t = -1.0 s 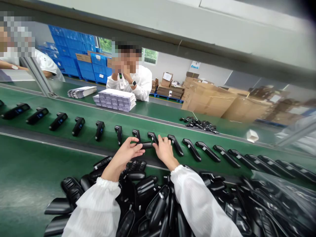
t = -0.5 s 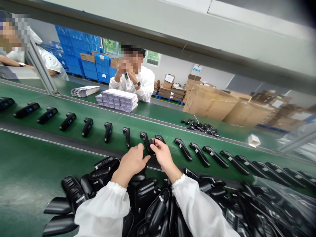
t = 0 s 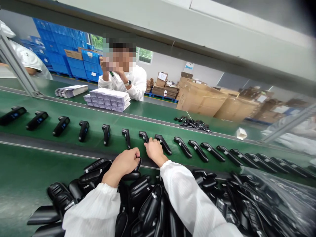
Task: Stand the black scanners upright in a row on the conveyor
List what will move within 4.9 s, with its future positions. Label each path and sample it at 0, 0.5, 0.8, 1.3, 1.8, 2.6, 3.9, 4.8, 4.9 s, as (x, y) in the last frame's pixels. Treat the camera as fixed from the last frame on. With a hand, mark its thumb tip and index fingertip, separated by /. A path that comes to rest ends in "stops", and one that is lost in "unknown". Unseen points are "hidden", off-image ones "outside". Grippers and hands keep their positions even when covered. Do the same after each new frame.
black plastic scanner cover: (138, 165) (141, 150) (137, 151) (143, 154) (158, 147) hidden hidden hidden hidden
black plastic scanner cover: hidden hidden hidden hidden hidden (139, 150) (147, 149) (143, 153) (143, 151)
black plastic scanner cover: hidden hidden hidden hidden hidden (186, 168) (168, 146) (161, 147) (161, 146)
left hand: (138, 159)/(139, 159) (135, 146)/(138, 146) (137, 153)/(137, 150) (143, 153)/(146, 154) (133, 177)/(140, 172) (144, 152)/(144, 150) (153, 147)/(151, 148) (145, 150)/(147, 144) (146, 148)/(146, 144)
right hand: (148, 143)/(152, 139) (170, 146)/(171, 147) (162, 147)/(160, 143) (145, 157)/(145, 155) (158, 150)/(157, 144) (185, 173)/(181, 168) (168, 150)/(167, 143) (162, 150)/(159, 145) (164, 150)/(161, 142)

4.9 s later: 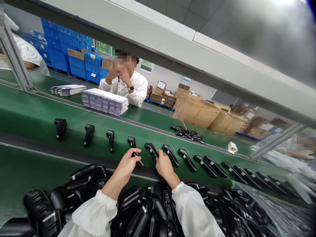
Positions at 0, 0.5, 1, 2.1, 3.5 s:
black plastic scanner cover: (138, 159) (144, 151) (148, 153) hidden hidden
black plastic scanner cover: hidden hidden (140, 189) (142, 182) (141, 164)
left hand: (141, 156)/(141, 152) (143, 150)/(139, 155) (136, 195)/(143, 189) (136, 192)/(142, 185) (139, 170)/(140, 167)
right hand: (158, 159)/(156, 151) (146, 154)/(147, 153) (150, 157)/(149, 149) (144, 155)/(144, 151) (145, 169)/(144, 166)

